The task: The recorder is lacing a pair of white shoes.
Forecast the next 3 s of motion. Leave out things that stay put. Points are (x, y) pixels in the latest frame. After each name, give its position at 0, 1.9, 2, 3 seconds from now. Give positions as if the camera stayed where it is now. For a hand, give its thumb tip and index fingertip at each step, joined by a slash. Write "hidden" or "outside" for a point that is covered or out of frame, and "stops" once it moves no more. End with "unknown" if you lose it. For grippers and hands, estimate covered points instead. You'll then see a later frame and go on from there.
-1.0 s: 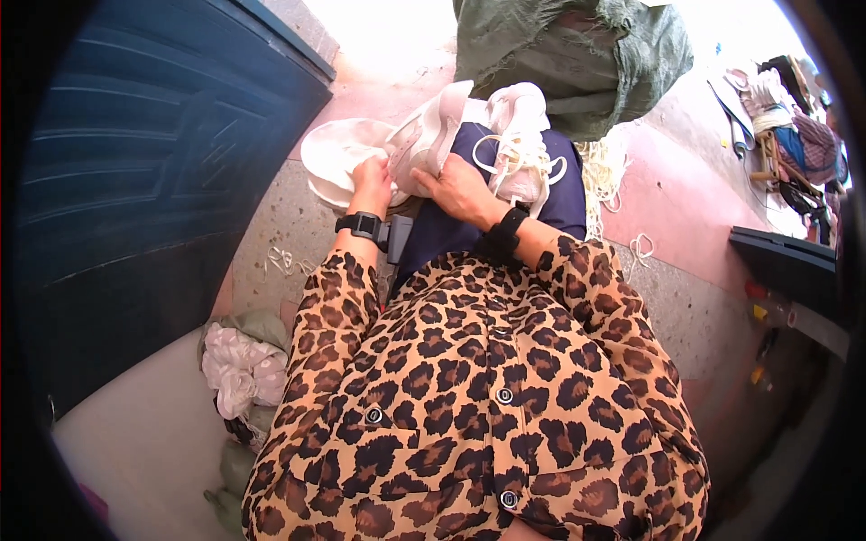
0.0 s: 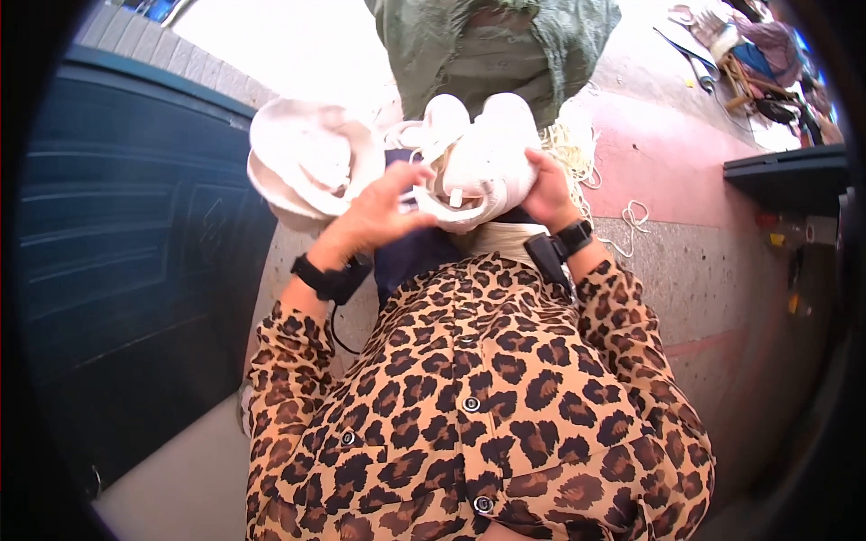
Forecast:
white sneaker without laces: (487, 162) (453, 163) (455, 162) (458, 170)
left hand: (426, 212)/(427, 177) (454, 225)/(464, 207) (455, 225)/(464, 208) (444, 203)/(429, 199)
right hand: (528, 148)/(503, 141) (490, 184)/(476, 190) (484, 188)/(473, 197) (518, 196)/(516, 193)

